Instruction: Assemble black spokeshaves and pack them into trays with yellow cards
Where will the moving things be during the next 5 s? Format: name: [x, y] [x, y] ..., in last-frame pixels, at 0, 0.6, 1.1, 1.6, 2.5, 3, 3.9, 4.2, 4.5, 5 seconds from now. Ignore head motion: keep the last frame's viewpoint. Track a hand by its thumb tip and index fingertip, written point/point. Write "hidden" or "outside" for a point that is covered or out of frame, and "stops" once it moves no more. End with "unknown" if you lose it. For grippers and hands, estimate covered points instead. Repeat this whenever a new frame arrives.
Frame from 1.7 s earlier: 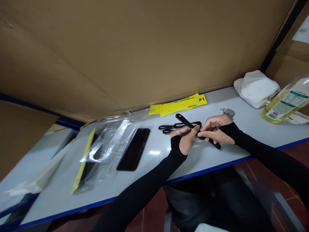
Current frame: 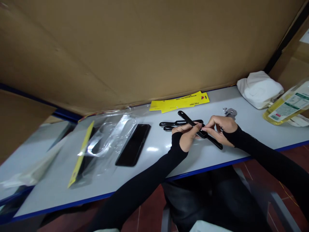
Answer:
left hand: [205, 123]/[201, 125] [203, 124]/[201, 125] [204, 124]/[201, 125] [200, 122]/[198, 123] [199, 121]/[197, 122] [200, 122]/[198, 123] [200, 122]/[198, 123] [200, 121]/[198, 122] stops
right hand: [202, 129]/[207, 131] [202, 129]/[209, 134] [202, 129]/[211, 136] [203, 133]/[212, 134] [203, 134]/[205, 130] [205, 132]/[205, 130] [206, 133]/[206, 131] [204, 135]/[208, 132] [204, 135]/[206, 131] [204, 133]/[206, 129]

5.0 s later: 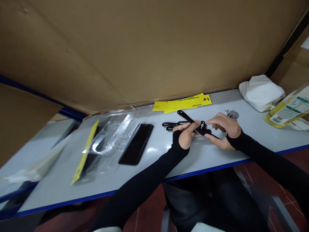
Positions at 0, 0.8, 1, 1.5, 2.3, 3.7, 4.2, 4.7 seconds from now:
black spokeshave: [201, 128] [202, 129] [202, 129] [202, 129] [204, 133] [208, 128] [215, 121] [212, 119]
clear plastic tray: [121, 137] [121, 137] [121, 137] [121, 137] [121, 137] [121, 137] [121, 137] [131, 90]
left hand: [201, 121]/[199, 123] [202, 122]/[200, 123] [201, 121]/[200, 124] [202, 122]/[201, 124] [207, 124]/[204, 126] [208, 118]/[209, 122] unknown
right hand: [206, 134]/[209, 130] [207, 135]/[212, 132] [207, 137]/[212, 137] [208, 134]/[208, 131] [204, 131]/[209, 129] [209, 126]/[209, 124] [208, 117]/[213, 120] [207, 117]/[210, 117]

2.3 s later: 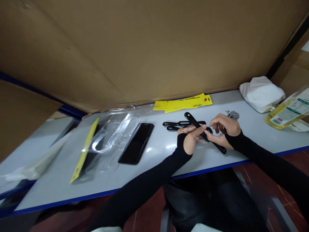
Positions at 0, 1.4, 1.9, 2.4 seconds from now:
black spokeshave: [205, 133] [209, 128] [216, 121] [214, 120]
clear plastic tray: [121, 136] [121, 136] [121, 136] [132, 89]
left hand: [209, 125]/[206, 126] [209, 118]/[210, 122] unknown
right hand: [206, 131]/[210, 129] [210, 126]/[210, 125] [210, 117]/[214, 121] [209, 117]/[211, 118]

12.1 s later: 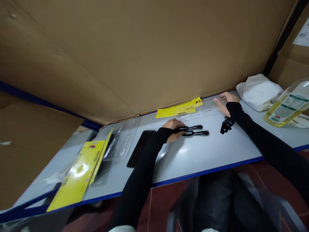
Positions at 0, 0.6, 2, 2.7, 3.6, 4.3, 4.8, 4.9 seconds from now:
black spokeshave: [183, 129] [173, 119] [195, 127] [194, 128] [193, 128] [190, 128] [194, 131] [195, 131]
grey metal blade: hidden [231, 116] [197, 124] [195, 126] [195, 127] [192, 127] [195, 129] [196, 130]
left hand: [183, 132]/[185, 128] [173, 114]/[173, 116] [197, 126]/[192, 125] [195, 125]/[191, 126] [194, 124]/[191, 123] [190, 123]/[187, 122] [193, 125]/[189, 125] [194, 125]/[190, 125]
right hand: [213, 101]/[218, 98] [226, 112]/[229, 108] [199, 123]/[202, 124] [198, 127]/[195, 123] [196, 128]/[195, 126] [231, 119]/[225, 114] [227, 127]/[222, 124] [226, 125]/[222, 124]

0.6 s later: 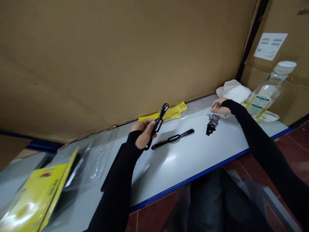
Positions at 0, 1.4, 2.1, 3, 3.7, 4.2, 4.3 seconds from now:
black spokeshave: [157, 126] [181, 132] [180, 133] [179, 132] [176, 133] [180, 136] [181, 136]
grey metal blade: [214, 117] [184, 128] [181, 130] [181, 132] [178, 132] [182, 134] [183, 134]
left hand: [156, 121]/[157, 123] [183, 130]/[178, 130] [181, 130]/[177, 131] [179, 128]/[177, 128] [176, 128]/[173, 128] [179, 130]/[175, 130] [180, 130]/[176, 130]
right hand: [210, 114]/[213, 110] [185, 128]/[188, 127] [184, 131]/[181, 128] [182, 133]/[181, 130] [215, 120]/[210, 116] [212, 128]/[207, 126] [211, 126]/[207, 125]

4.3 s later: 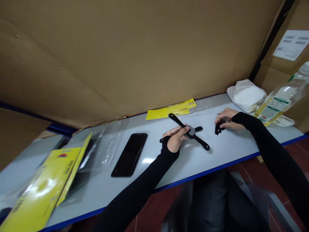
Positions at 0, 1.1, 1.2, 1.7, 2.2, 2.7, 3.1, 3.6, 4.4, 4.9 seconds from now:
small black cap plate: [219, 126] [196, 135] [196, 135] [196, 134] [197, 133] [197, 133] [195, 133] stops
left hand: [189, 126]/[185, 126] [196, 128]/[195, 130] [195, 127]/[194, 129] [194, 127]/[193, 128] [196, 132]/[194, 127] [196, 129]/[193, 127] [194, 128]/[191, 127] [195, 128]/[191, 126] [193, 127]/[190, 127] [192, 127]/[188, 127]
right hand: [219, 126]/[215, 124] [192, 130]/[194, 130] [194, 128]/[192, 129] [194, 129]/[194, 128] [195, 129]/[196, 128] [195, 130]/[195, 126] [194, 129]/[197, 127] [195, 131]/[197, 127] [195, 134]/[197, 129] [198, 125]/[198, 124]

